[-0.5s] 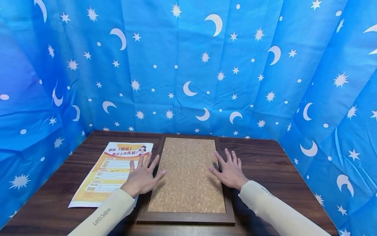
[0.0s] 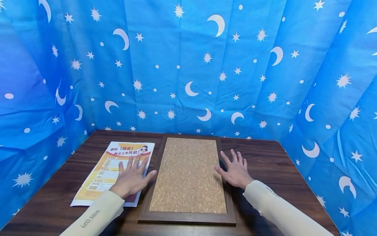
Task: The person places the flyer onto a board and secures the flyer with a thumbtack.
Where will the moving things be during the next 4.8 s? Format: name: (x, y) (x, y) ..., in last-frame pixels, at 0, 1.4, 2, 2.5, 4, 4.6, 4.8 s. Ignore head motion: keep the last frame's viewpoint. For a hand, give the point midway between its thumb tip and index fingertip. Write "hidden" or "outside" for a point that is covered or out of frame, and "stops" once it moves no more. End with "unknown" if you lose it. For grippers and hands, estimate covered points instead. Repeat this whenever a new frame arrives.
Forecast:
orange and white printed flyer: (117, 170) (117, 170) (117, 170) (119, 171) hidden (154, 163) (164, 168)
small thumbtack: hidden (235, 170) (235, 170) (234, 171) (227, 159) (224, 158) (223, 159)
left hand: (145, 163) (105, 167) (88, 175) (83, 179) unknown
right hand: (210, 158) (225, 159) (226, 166) (225, 170) (219, 158) (216, 157) (216, 158)

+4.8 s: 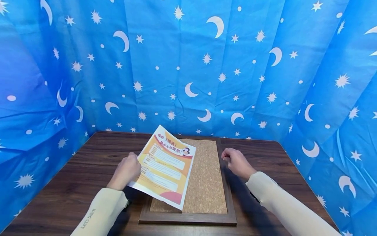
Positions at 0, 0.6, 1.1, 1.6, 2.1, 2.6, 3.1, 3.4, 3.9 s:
orange and white printed flyer: (164, 168) (181, 175) (190, 174) stops
small thumbtack: (223, 159) (218, 160) (210, 159) (205, 161) (197, 161) stops
left hand: (128, 160) (146, 170) (156, 174) stops
right hand: (216, 158) (211, 159) (203, 159) (199, 161) (190, 159) stops

